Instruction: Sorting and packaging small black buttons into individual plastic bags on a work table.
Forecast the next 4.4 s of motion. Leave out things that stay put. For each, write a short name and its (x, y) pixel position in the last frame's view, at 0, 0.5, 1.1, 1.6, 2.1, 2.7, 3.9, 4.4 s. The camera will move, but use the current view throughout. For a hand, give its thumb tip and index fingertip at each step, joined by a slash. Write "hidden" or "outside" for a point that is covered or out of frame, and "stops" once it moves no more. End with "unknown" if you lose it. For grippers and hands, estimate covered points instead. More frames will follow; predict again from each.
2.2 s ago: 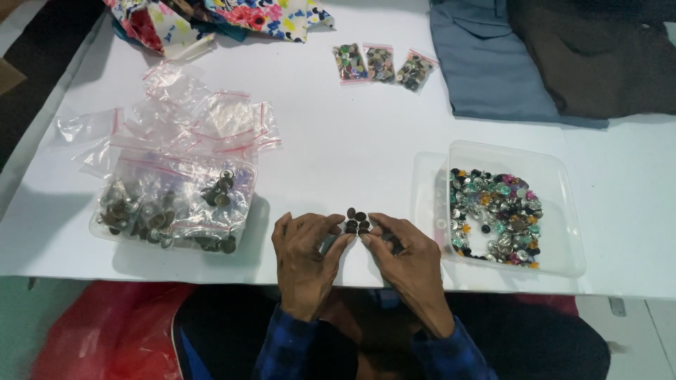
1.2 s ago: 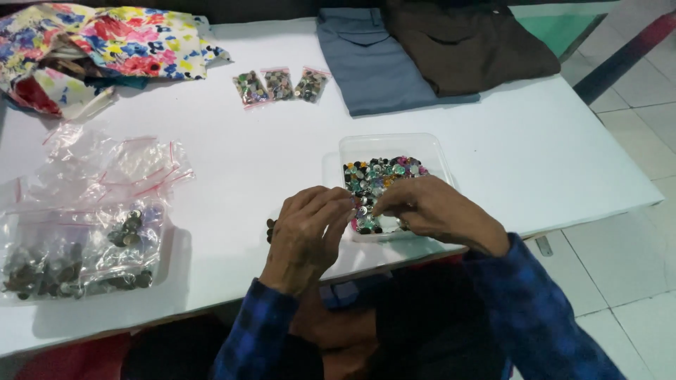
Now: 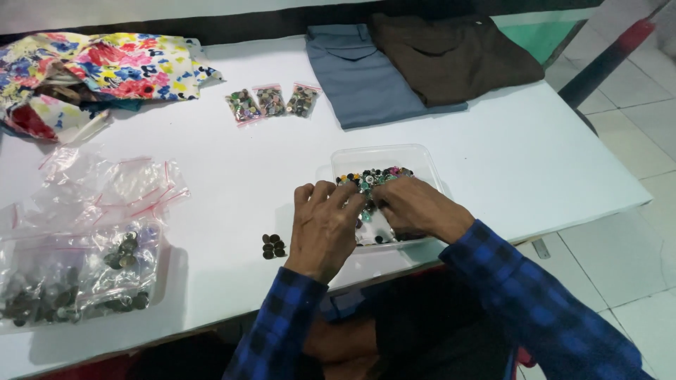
left hand: (354, 215)/(360, 204) (359, 213)/(363, 204) (346, 198)/(355, 174) (343, 198)/(354, 179) (336, 204)/(351, 181) (338, 208)/(352, 185) (345, 199)/(352, 182) (341, 203)/(353, 191)
right hand: (386, 210)/(380, 208) (380, 205)/(373, 198) (367, 204)/(361, 202) (369, 193)/(365, 190) (366, 204)/(366, 197) (368, 200)/(357, 191) (374, 215)/(363, 208) (376, 194)/(366, 195)

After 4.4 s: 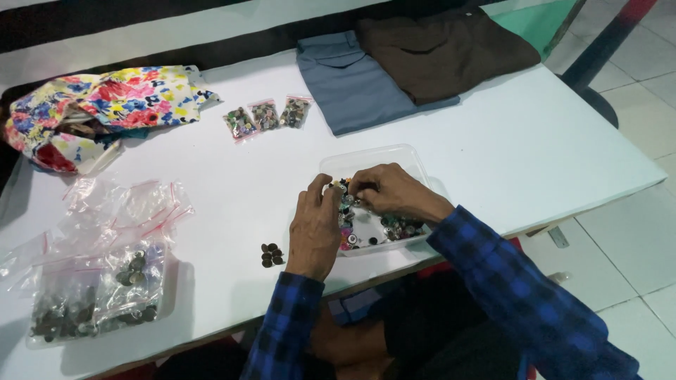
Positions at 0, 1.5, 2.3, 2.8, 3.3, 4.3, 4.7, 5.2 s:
small dark round button: hidden hidden hidden hidden (353, 196) (362, 201) (364, 200) (257, 265)
small dark round button: hidden hidden hidden hidden hidden hidden (367, 193) (274, 266)
left hand: (329, 207)/(340, 195) (335, 210)/(351, 201) (330, 201)/(345, 188) (335, 199)/(346, 184) (351, 208)/(353, 203) (353, 209)/(361, 205) (357, 205)/(364, 204) (258, 272)/(251, 273)
right hand: (364, 196)/(355, 198) (397, 232)/(381, 246) (373, 210)/(364, 209) (363, 210)/(357, 210) (362, 205)/(359, 201) (398, 202)/(388, 201) (375, 196)/(365, 188) (292, 278)/(275, 261)

